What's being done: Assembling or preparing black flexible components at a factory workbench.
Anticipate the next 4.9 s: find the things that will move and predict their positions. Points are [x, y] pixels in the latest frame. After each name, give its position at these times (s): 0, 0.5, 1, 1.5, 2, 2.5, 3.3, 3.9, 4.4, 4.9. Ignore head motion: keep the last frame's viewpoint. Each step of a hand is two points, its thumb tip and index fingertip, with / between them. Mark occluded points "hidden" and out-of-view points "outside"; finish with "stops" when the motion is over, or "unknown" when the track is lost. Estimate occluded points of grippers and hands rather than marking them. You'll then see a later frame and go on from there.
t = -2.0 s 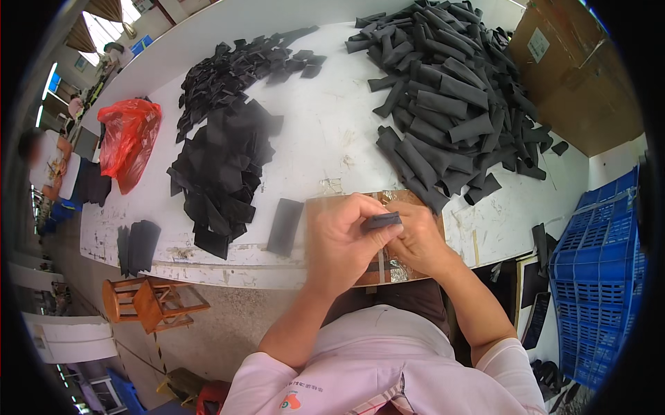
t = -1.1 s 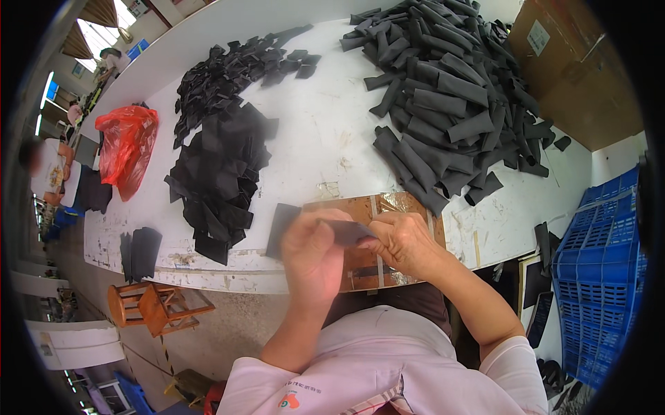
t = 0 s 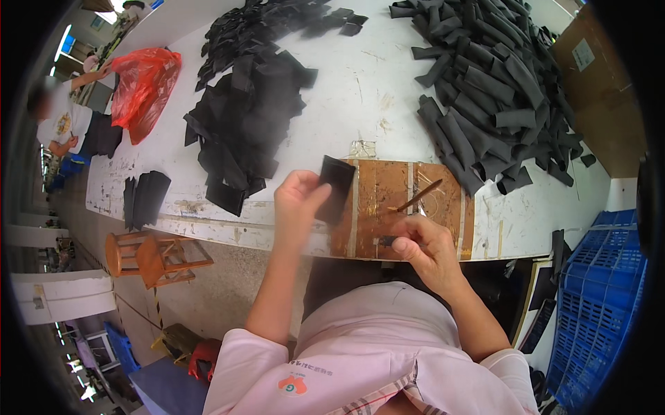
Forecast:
black fabric sleeve: [335, 190] [412, 242] [410, 244] [387, 230] [394, 227] [416, 274] [415, 182] [416, 180] [400, 182] [430, 194]
left hand: [328, 190]/[321, 182] [364, 260]/[373, 233] [386, 259]/[387, 252] [381, 246]/[381, 240] [380, 242]/[381, 226] [411, 289]/[430, 254] [390, 175]/[401, 155] [391, 180]/[399, 154] [370, 175]/[394, 150] [412, 191]/[417, 178]
right hand: [395, 237]/[398, 235] [419, 235]/[410, 241] [421, 240]/[412, 246] [394, 251]/[397, 243] [405, 244]/[405, 254] [429, 247]/[422, 253] [429, 165]/[427, 189] [420, 158]/[418, 180] [418, 162]/[420, 184] [434, 181]/[433, 177]

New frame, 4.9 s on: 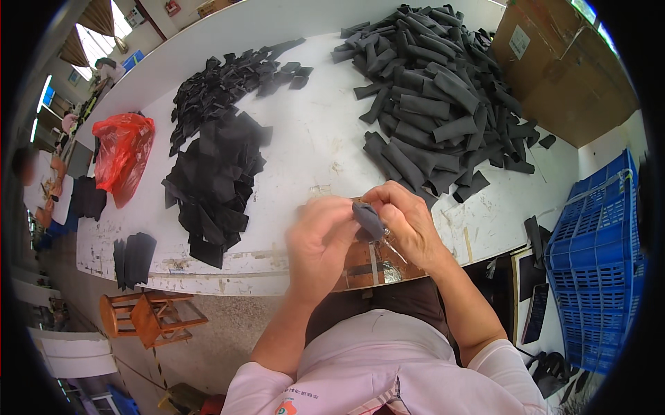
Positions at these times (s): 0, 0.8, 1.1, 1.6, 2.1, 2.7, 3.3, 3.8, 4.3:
black fabric sleeve: [368, 220] [358, 217] [359, 220] [341, 220] [346, 219] hidden hidden hidden hidden
bunch of black fabric pieces: hidden hidden hidden hidden hidden [216, 229] [211, 228] [296, 213] [336, 209]
left hand: [354, 221]/[356, 210] [371, 221]/[367, 213] [370, 223]/[369, 216] [307, 214]/[320, 211] [331, 213]/[332, 210] [241, 232]/[218, 228] [221, 239]/[216, 234] [294, 246]/[292, 239] [274, 227]/[263, 217]
right hand: [369, 209]/[373, 205] [359, 234]/[365, 229] [356, 240]/[368, 232] [350, 239]/[371, 234] [358, 238]/[376, 233] [423, 125]/[408, 150] [382, 228]/[388, 227] [382, 224]/[387, 228] [384, 222]/[391, 230]

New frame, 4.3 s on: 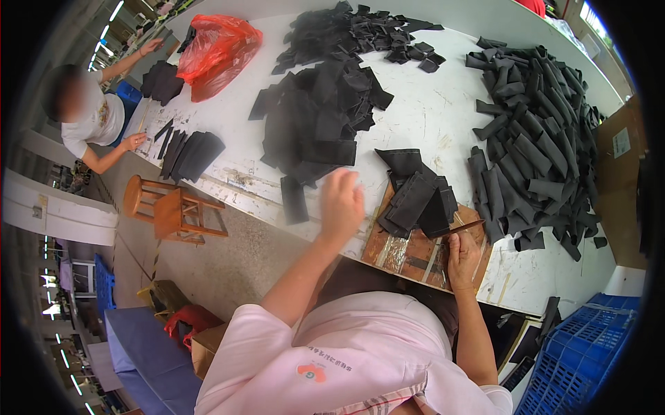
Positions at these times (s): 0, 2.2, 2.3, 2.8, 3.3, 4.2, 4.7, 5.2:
black fabric sleeve: hidden [446, 258] [444, 254] [437, 259] [435, 264] [430, 260] stops
left hand: [361, 189]/[356, 175] [422, 253]/[422, 244] [435, 260]/[431, 245] [432, 260]/[434, 258] [428, 258]/[429, 254] [427, 268]/[424, 263] [426, 269]/[423, 265] [415, 251]/[417, 251]
right hand: [455, 233]/[455, 243] [444, 272]/[455, 273] [444, 274]/[456, 276] [435, 275]/[447, 278] [428, 273]/[437, 275] [429, 278]/[438, 277] stops

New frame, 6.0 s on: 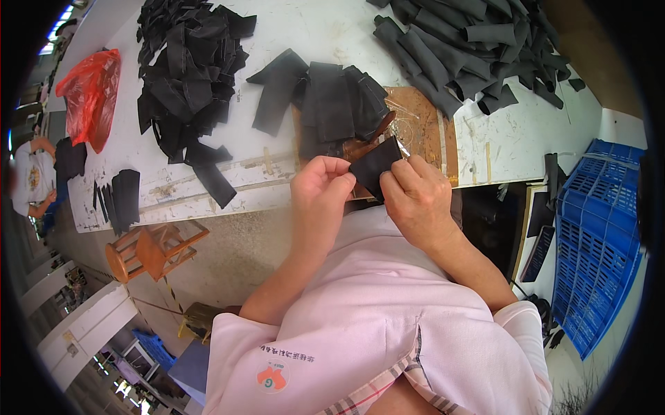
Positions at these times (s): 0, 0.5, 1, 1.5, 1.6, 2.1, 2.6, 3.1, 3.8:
black fabric sleeve: [376, 166] [360, 186] [364, 173] [363, 178] [378, 187] [384, 165] [379, 185] [353, 113] [380, 133]
left hand: [350, 174]/[353, 171] [357, 182]/[355, 182] [352, 177]/[345, 167] [347, 180]/[344, 161] [360, 202]/[365, 172] [371, 176]/[369, 172] [341, 184]/[391, 141] [322, 110]/[337, 81] [369, 132]/[364, 109]
right hand: [390, 190]/[396, 191] [368, 215]/[380, 190] [377, 174]/[377, 165] [374, 176]/[375, 181] [385, 177]/[383, 185] [388, 172]/[397, 178] [404, 129]/[403, 149] [365, 96]/[372, 122] [383, 109]/[382, 126]

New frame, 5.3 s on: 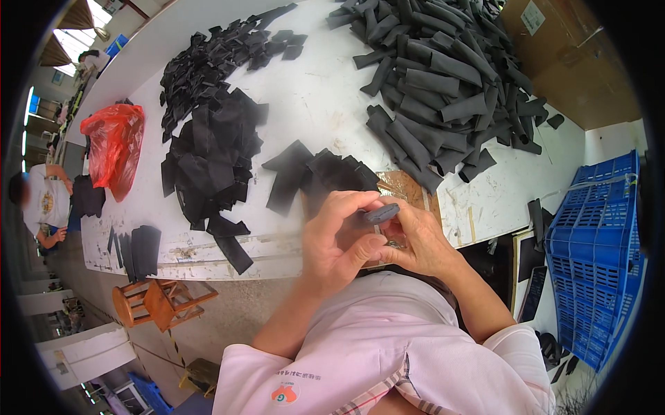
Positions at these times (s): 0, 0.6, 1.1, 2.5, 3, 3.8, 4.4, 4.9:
black fabric sleeve: [380, 215] [353, 222] [458, 80] hidden hidden hidden hidden hidden
black fabric sleeve: [287, 157] [287, 157] [287, 157] [335, 256] [373, 273] [361, 239] [359, 232] [371, 294]
left hand: [383, 234]/[375, 201] [320, 218]/[329, 216] [292, 169]/[282, 159] [324, 269]/[322, 246] [345, 240]/[360, 232] [366, 253]/[363, 251] [362, 241]/[359, 231] [376, 287]/[390, 256]
right hand: [374, 244]/[380, 211] [362, 231]/[382, 227] [424, 114]/[406, 144] [359, 266]/[368, 249] [389, 268]/[391, 263] [376, 259]/[377, 250] [382, 244]/[377, 242] [391, 253]/[385, 249]

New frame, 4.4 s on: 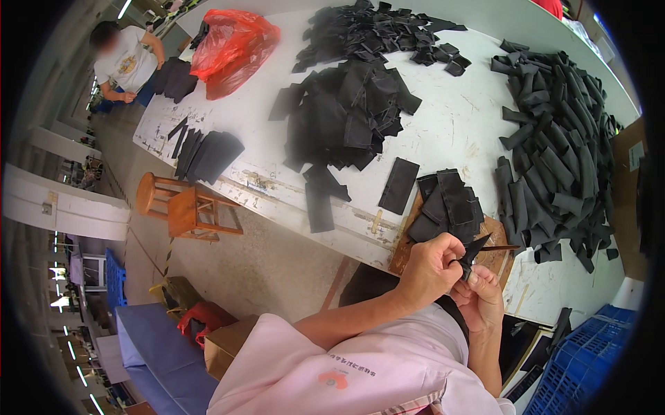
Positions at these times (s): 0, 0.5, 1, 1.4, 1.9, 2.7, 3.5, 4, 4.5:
black fabric sleeve: [471, 255] [471, 310] [491, 277] [485, 250] [479, 244] [466, 235] [478, 245] [574, 218] hidden
black fabric sleeve: [399, 186] [399, 186] [399, 186] [399, 186] [399, 186] [399, 186] [399, 186] [402, 176] [406, 204]
left hand: [457, 264]/[461, 254] [469, 307]/[490, 286] [487, 267]/[488, 255] [475, 232]/[495, 220] [473, 238]/[479, 220] [473, 240]/[476, 235] [481, 232]/[488, 232] [412, 181]/[399, 164] [394, 193]/[398, 191]
right hand: [475, 275]/[471, 271] [485, 285]/[477, 280] [504, 269]/[504, 275] [504, 237]/[497, 254] [492, 231]/[484, 246] [467, 264]/[486, 250] [467, 257]/[482, 260] [545, 224]/[530, 236] [436, 290]/[454, 271]

